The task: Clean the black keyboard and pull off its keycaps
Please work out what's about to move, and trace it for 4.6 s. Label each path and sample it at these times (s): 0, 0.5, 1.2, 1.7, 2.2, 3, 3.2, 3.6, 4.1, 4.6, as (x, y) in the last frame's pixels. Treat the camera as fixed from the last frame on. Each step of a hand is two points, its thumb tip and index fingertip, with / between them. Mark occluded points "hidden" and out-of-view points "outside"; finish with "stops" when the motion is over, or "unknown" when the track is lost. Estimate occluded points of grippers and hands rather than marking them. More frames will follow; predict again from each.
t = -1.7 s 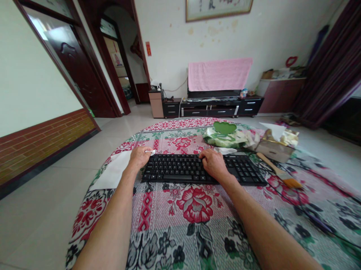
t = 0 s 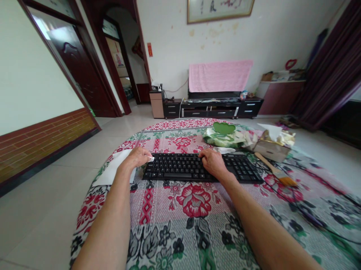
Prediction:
small wadded white wipe: (151, 159) (161, 157) (168, 155) (173, 157) (178, 158) (184, 157) (186, 157) (188, 156) (189, 158) (192, 159)
left hand: (152, 158)/(152, 158) (160, 157)/(162, 158) (166, 155)/(168, 155) (170, 156)/(173, 158) (176, 157)/(178, 158) (182, 157)/(185, 159) (184, 156)/(186, 158) (185, 156)/(187, 156) (187, 158)/(188, 160) (189, 158)/(190, 160)
right hand: (205, 157)/(199, 158) (204, 170)/(205, 159) (205, 184)/(204, 157) stops

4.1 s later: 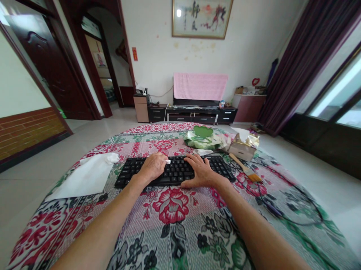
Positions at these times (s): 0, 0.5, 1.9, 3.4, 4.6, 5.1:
small wadded white wipe: (168, 161) (171, 162) (176, 160) (191, 161) (198, 160) (198, 166)
left hand: (166, 161)/(168, 163) (168, 161)/(170, 163) (158, 162)/(161, 162) (179, 185)/(180, 183) stops
right hand: (183, 187)/(183, 160) (183, 188)/(183, 160) (180, 157)/(177, 159) (195, 161)/(189, 161) (203, 160)/(197, 160) (203, 165)/(197, 165)

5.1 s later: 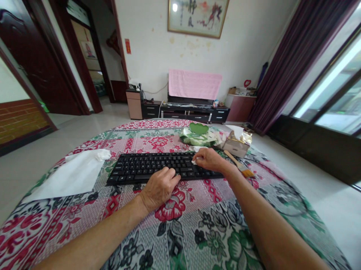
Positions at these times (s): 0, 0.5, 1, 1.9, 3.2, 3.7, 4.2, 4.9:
small wadded white wipe: (194, 162) (196, 171) (202, 163) (217, 160) (206, 170) (196, 172) (194, 173) (204, 175)
right hand: (199, 161)/(194, 162) (201, 169)/(195, 171) (208, 162)/(203, 163) (221, 161)/(218, 162) (210, 169)/(206, 171) (200, 171)/(195, 172) (200, 171)/(196, 174) (211, 174)/(206, 177)

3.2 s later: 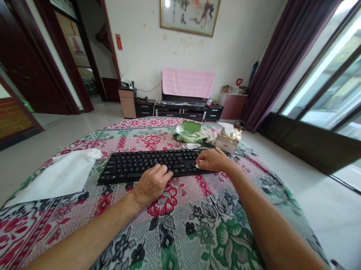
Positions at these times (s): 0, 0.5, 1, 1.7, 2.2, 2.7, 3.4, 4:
small wadded white wipe: (197, 166) (188, 168) (186, 169) (196, 171) (207, 169) (216, 169) (209, 162) (211, 160)
right hand: (202, 164)/(198, 167) (192, 167)/(187, 169) (192, 167)/(188, 170) (202, 169)/(198, 172) (210, 169)/(210, 172) (220, 169)/(219, 171) (213, 162)/(209, 163) (214, 159)/(209, 160)

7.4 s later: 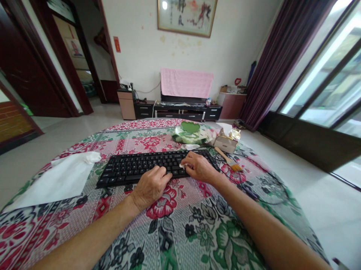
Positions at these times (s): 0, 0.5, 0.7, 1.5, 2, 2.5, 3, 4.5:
small wadded white wipe: (182, 166) (180, 172) (176, 172) (176, 165) (168, 159) (165, 157) (168, 157) (155, 171)
left hand: (169, 179)/(171, 178) (168, 179)/(169, 179) (168, 179)/(166, 182) (168, 178)/(166, 182) (168, 178)/(166, 180) (168, 177)/(167, 180) (162, 175)/(164, 175) (121, 156)/(126, 156)
right hand: (189, 167)/(183, 167) (185, 172)/(180, 173) (183, 171)/(176, 172) (181, 164)/(175, 164) (172, 159)/(169, 159) (169, 155)/(165, 157) (173, 156)/(168, 157) (160, 168)/(156, 172)

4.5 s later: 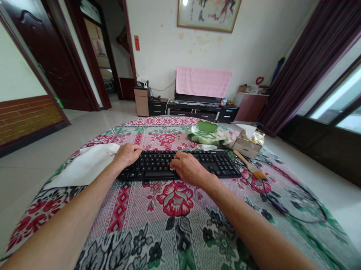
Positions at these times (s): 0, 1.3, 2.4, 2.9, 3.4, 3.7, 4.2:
small wadded white wipe: (172, 168) (181, 176) (150, 171) (172, 175) (169, 158) (155, 151) (175, 152)
left hand: (139, 150)/(143, 150) (139, 150)/(143, 150) (140, 151)/(143, 151) (140, 151)/(144, 152) (171, 160)/(170, 159) (156, 150)/(155, 151) (172, 150)/(176, 153)
right hand: (177, 166)/(172, 170) (189, 172)/(184, 177) (156, 171)/(149, 171) (176, 171)/(171, 175) (169, 163)/(168, 158) (177, 168)/(176, 153) (182, 182)/(181, 152)

